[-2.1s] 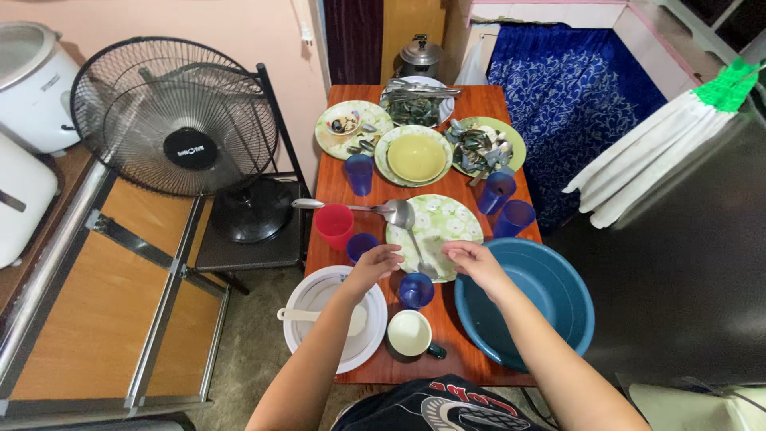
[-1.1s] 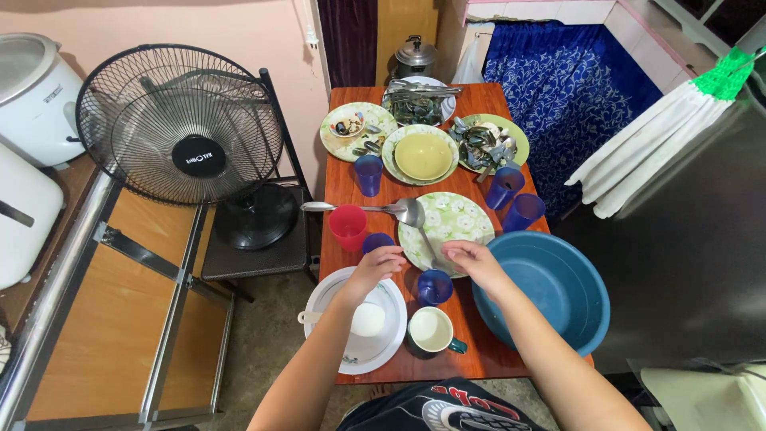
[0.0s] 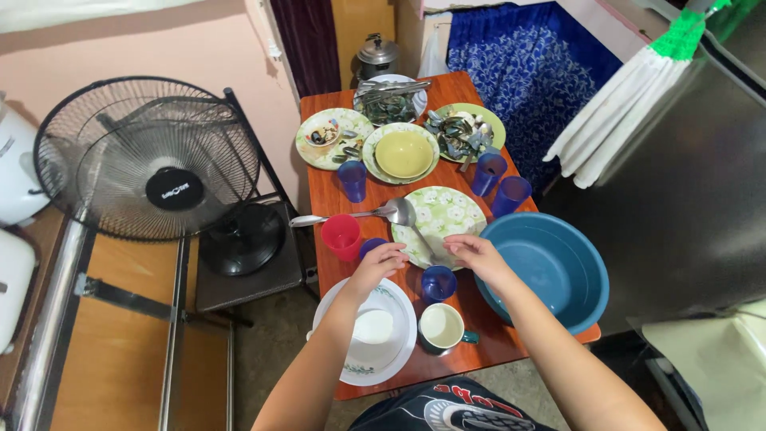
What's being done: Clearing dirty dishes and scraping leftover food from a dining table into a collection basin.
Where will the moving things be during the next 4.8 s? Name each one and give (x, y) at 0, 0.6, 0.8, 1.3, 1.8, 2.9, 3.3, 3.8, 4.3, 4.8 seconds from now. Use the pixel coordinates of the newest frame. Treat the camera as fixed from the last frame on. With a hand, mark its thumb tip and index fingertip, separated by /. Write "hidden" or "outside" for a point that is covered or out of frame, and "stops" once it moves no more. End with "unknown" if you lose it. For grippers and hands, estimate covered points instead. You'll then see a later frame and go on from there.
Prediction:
light green plate: (467, 133) (467, 133) (467, 133) (467, 133) (466, 147) (528, 148) (528, 236) (516, 265) (514, 253) (508, 249)
metal spoon: (469, 158) (469, 158) (469, 158) (467, 166) (465, 173) (531, 186) (528, 282) (523, 313) (529, 300) (548, 278)
pile of empty mussel and oyster shells: (461, 135) (461, 135) (461, 135) (461, 135) (462, 148) (523, 149) (522, 237) (509, 267) (509, 254) (502, 251)
left hand: (399, 260)/(406, 246) (438, 228)/(444, 220) (457, 207)/(461, 198) (465, 175)/(450, 174) (459, 170)/(453, 164) (513, 190)/(499, 158) (502, 285)/(487, 240) (489, 322)/(468, 271) (502, 315)/(472, 266) (506, 311)/(473, 265)
right hand: (454, 246)/(445, 240) (493, 211)/(485, 206) (513, 181)/(502, 177) (506, 155)/(502, 156) (494, 165)/(487, 160) (575, 170)/(564, 166) (581, 266)/(568, 257) (578, 294)/(566, 283) (549, 320)/(561, 328) (551, 318)/(562, 309)

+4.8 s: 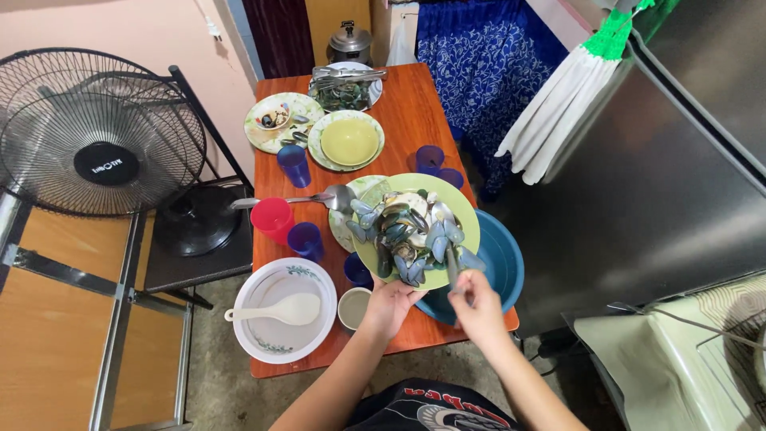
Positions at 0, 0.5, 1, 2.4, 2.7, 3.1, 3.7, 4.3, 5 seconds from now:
light green plate: (415, 232) (418, 232) (421, 234) (419, 232) (407, 229) (397, 226) (397, 231) stops
metal spoon: (451, 260) (462, 233) (481, 220) (501, 225) (492, 270) (490, 275) (467, 251) (505, 255) (485, 255)
pile of empty mussel and oyster shells: (408, 233) (408, 233) (413, 234) (410, 232) (402, 230) (394, 227) (391, 230) stops
left hand: (408, 289)/(387, 246) (403, 286)/(385, 243) (395, 286)/(386, 242) (383, 280)/(376, 236) (386, 279)/(375, 238) (382, 278)/(372, 241) (377, 282)/(365, 243) stops
right hand: (449, 296)/(459, 288) (484, 271)/(481, 244) (503, 241)/(502, 230) (530, 254)/(532, 248) (528, 292)/(523, 283) (524, 297)/(517, 286) (496, 270)/(490, 260) (531, 274)/(526, 265) (514, 272)/(508, 264)

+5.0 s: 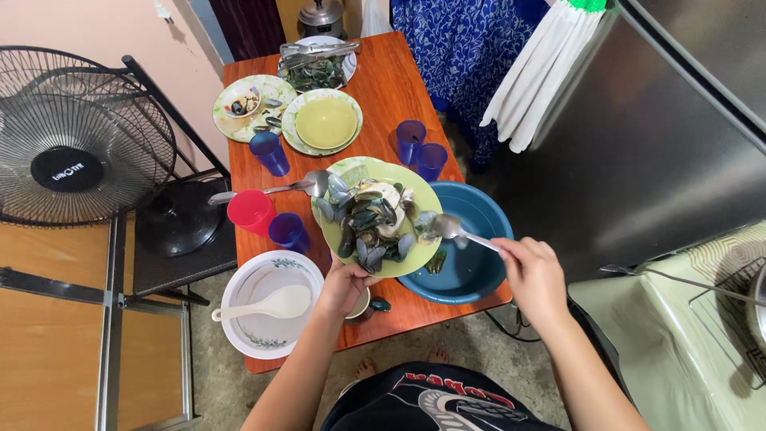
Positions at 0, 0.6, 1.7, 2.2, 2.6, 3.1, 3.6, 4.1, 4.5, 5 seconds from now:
metal spoon: (470, 237) (462, 229) (463, 215) (463, 226) (454, 230) (482, 232) (455, 210) (456, 223) (450, 221) (468, 229)
right hand: (501, 252)/(495, 244) (494, 244)/(488, 235) (494, 232)/(487, 223) (492, 240)/(485, 232) (491, 244)/(483, 235) (513, 247)/(507, 239) (481, 223)/(476, 217) (484, 238)/(478, 227) (481, 234)/(475, 227) (500, 239)/(492, 230)

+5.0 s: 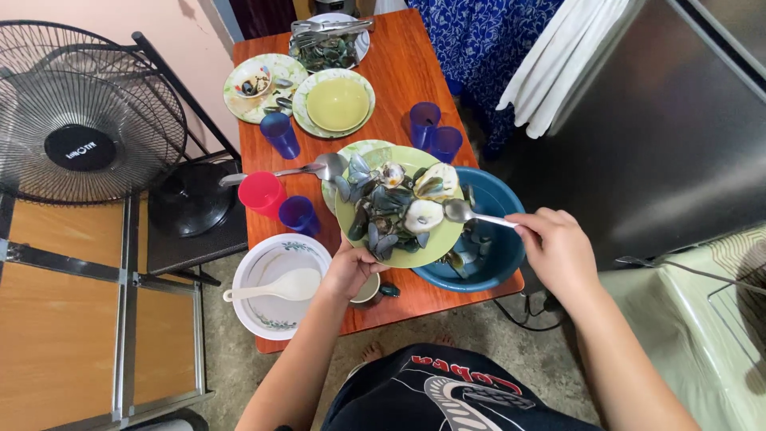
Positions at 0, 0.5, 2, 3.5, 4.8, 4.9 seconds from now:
metal spoon: (483, 218) (464, 199) (481, 211) (501, 199) (479, 204) (472, 203)
right hand: (517, 229)/(509, 220) (491, 212)/(486, 202) (512, 225)/(504, 215) (533, 211)/(527, 202) (511, 220)/(504, 211) (501, 217)/(497, 207)

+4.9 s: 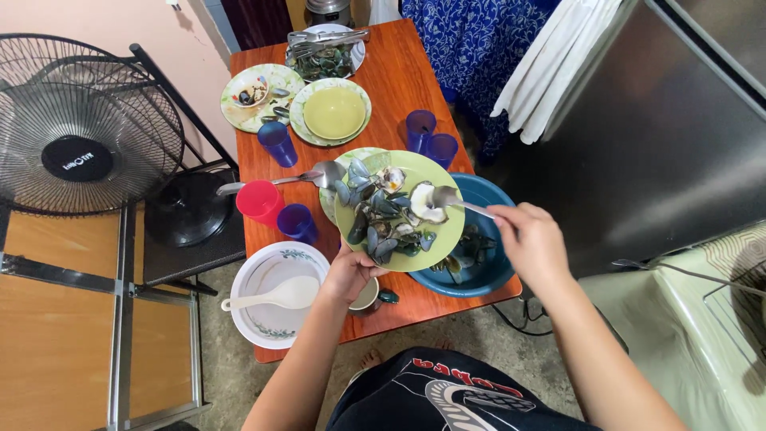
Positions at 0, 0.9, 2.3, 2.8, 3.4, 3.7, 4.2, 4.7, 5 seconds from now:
metal spoon: (468, 206) (493, 212) (499, 207) (471, 212) (453, 225) (477, 226) (445, 232) (474, 217) (483, 224)
pile of empty mussel and oyster shells: (383, 214) (371, 211) (375, 204) (371, 206) (375, 205) stops
right hand: (497, 219)/(492, 210) (521, 225)/(514, 217) (528, 225)/(522, 216) (500, 226)/(490, 216) (485, 237)/(478, 227) (508, 241)/(500, 232) (475, 248)/(468, 238) (507, 234)/(499, 224) (509, 238)/(502, 230)

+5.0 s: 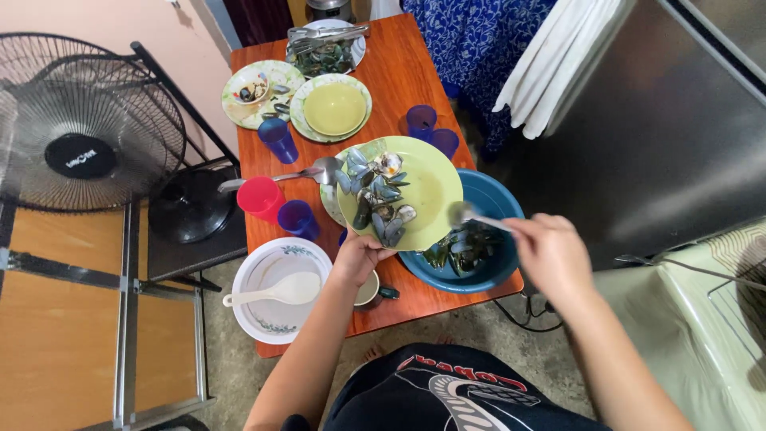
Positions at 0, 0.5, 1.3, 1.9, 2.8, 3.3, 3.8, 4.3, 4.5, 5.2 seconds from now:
light green plate: (400, 194) (405, 194) (415, 212) (414, 228) (412, 247) (412, 244) (414, 246) (429, 268) (429, 267) (439, 264)
metal spoon: (486, 220) (439, 218) (434, 176) (467, 213) (496, 215) (480, 223) (470, 223) (448, 217) (482, 209) (480, 209)
pile of empty mussel and oyster shells: (377, 196) (381, 196) (389, 208) (391, 215) (386, 230) (383, 227) (385, 227) (399, 241) (398, 243) (407, 244)
left hand: (376, 244)/(365, 203) (381, 243)/(366, 203) (378, 256)/(376, 213) (352, 249)/(377, 222) (351, 259)/(378, 231) (348, 256)/(378, 228) (349, 255)/(379, 230) (360, 260)/(398, 237) (362, 257)/(396, 231) (373, 254)/(404, 229)
right hand: (513, 234)/(506, 226) (465, 228)/(459, 220) (462, 189)/(455, 181) (505, 226)/(493, 215) (529, 227)/(517, 218) (521, 234)/(507, 225) (507, 236)/(494, 228) (489, 229)/(476, 220) (516, 222)/(505, 213) (509, 221)/(501, 213)

